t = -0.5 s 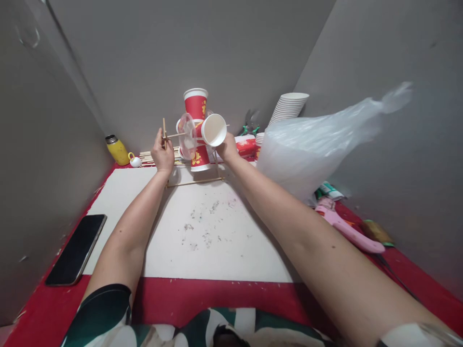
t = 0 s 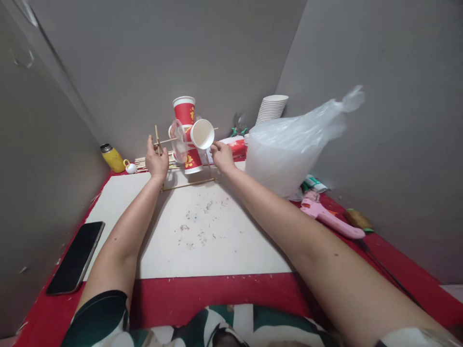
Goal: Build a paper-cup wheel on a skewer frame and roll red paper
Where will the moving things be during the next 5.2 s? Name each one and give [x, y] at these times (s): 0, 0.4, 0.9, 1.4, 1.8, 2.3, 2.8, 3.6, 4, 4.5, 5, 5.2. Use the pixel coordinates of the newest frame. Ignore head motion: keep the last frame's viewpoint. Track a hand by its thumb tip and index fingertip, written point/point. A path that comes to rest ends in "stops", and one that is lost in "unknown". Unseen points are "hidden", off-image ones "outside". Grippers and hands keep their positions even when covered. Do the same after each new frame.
red paper-cup wheel on skewer frame: [187, 143] [198, 133] stops
translucent plastic bag: [286, 152] [286, 152] [287, 153] [304, 165] [297, 161] [318, 160] [352, 162] [336, 161] [315, 195] [320, 225] [320, 233] [324, 237]
stack of clear plastic lids: [273, 168] [273, 168] [275, 164] [289, 173] [283, 173] [302, 172] [328, 176] [321, 183] [303, 229] [318, 252] [334, 261] [342, 269]
left hand: [164, 150]/[151, 135] [165, 165]/[146, 143] [232, 200]/[231, 170] [304, 144]/[311, 122] [283, 161]/[294, 156] [314, 154]/[311, 152] [356, 142]/[326, 151] [367, 89]/[323, 107] [397, 79]/[334, 102] [409, 132]/[354, 120] [450, 170]/[343, 158] [445, 163]/[361, 157]
right hand: [211, 147]/[205, 147] [214, 163]/[213, 169] [319, 111]/[323, 103] [327, 137]/[315, 138] [318, 163]/[312, 159] [357, 149]/[352, 131] [427, 97]/[409, 116] [387, 60]/[348, 83] [430, 40]/[372, 78] [460, 50]/[376, 81] outside/[424, 124] [415, 170]/[395, 172]

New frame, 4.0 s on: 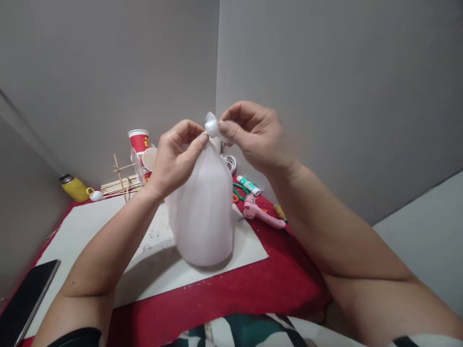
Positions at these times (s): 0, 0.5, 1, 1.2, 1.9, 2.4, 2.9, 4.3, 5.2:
translucent plastic bag: [203, 202] [202, 222] [203, 227] [202, 229] [205, 233] [199, 234] [202, 239] [199, 229] [196, 223]
stack of clear plastic lids: [204, 227] [203, 241] [204, 243] stops
left hand: [218, 135]/[205, 144] [219, 164]/[210, 155] [217, 184]/[198, 179] [212, 181]/[200, 179] [195, 184]/[200, 187] [191, 185]/[193, 188] [192, 188]/[192, 195] [181, 160]/[167, 190] [121, 139]/[141, 173]
right hand: [213, 123]/[219, 131] [216, 130]/[216, 135] [235, 148]/[231, 158] [209, 185]/[212, 186] [209, 184]/[203, 189] [208, 189]/[207, 197] [209, 190]/[208, 198] [205, 208]/[201, 204] [200, 195]/[203, 190]

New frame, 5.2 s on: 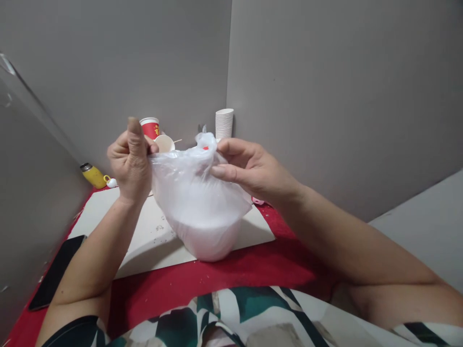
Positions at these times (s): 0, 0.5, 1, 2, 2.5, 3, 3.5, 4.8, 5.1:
translucent plastic bag: [204, 202] [203, 198] [215, 227] [211, 215] [216, 215] [216, 224] [212, 228] [208, 254] [210, 260]
left hand: [136, 122]/[154, 156] [160, 163]/[160, 167] [196, 285]/[191, 294] [181, 215]/[182, 170] [190, 212]/[187, 162] [189, 235]/[184, 182] [182, 244]/[171, 211] [204, 295]/[209, 297] [163, 219]/[166, 210]
right hand: [208, 172]/[211, 170] [210, 170]/[209, 156] [239, 142]/[238, 135] [255, 271]/[212, 253] [228, 178]/[206, 167] [230, 173]/[226, 199] [233, 220]/[226, 213] unknown

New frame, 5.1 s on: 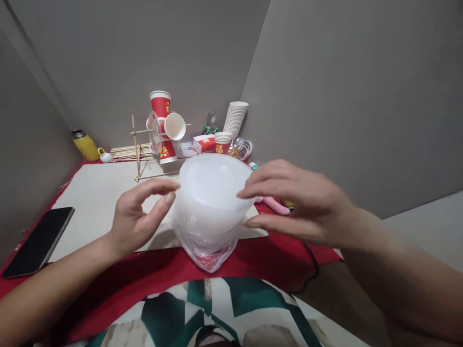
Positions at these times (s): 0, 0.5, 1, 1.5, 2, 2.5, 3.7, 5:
clear round plastic lid: [217, 181] [214, 182] [217, 161] [250, 110] [272, 108] [271, 110] [248, 113] [220, 177]
left hand: [175, 199]/[180, 190] [185, 166]/[197, 153] [184, 169]/[190, 142] [197, 184]/[205, 161] [199, 203]/[214, 190] [199, 191]/[212, 190] [207, 208]/[207, 204] [214, 214]/[193, 137]
right hand: [247, 211]/[245, 202] [239, 206]/[251, 212] [248, 173]/[259, 179] [296, 97]/[296, 109] [335, 114]/[325, 125] [337, 115]/[324, 127] [315, 111]/[299, 120] [257, 188]/[255, 187]

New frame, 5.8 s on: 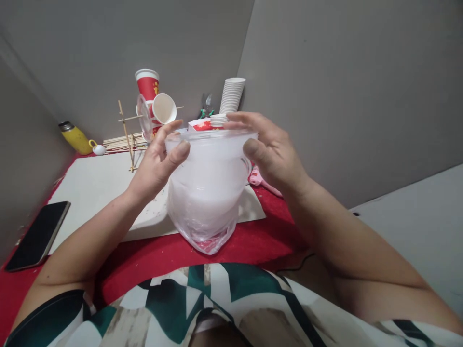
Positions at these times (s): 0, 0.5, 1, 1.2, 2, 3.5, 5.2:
clear round plastic lid: [211, 137] [212, 160] [213, 160] [213, 163] hidden [214, 166] [212, 166]
left hand: [188, 147]/[189, 122] [196, 198]/[190, 145] [190, 183]/[181, 133] [189, 185]/[179, 136] [189, 181]/[183, 147] [187, 184]/[176, 141] [176, 179]/[175, 143]
right hand: [243, 144]/[222, 120] [246, 171]/[227, 144] [222, 139]/[231, 145] [223, 136]/[232, 145] unknown

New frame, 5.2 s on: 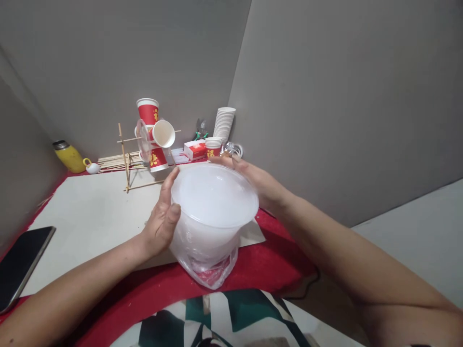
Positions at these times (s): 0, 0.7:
left hand: [179, 208]/[178, 169] [170, 190]/[178, 166]
right hand: [232, 154]/[209, 161] [224, 168]/[214, 160]

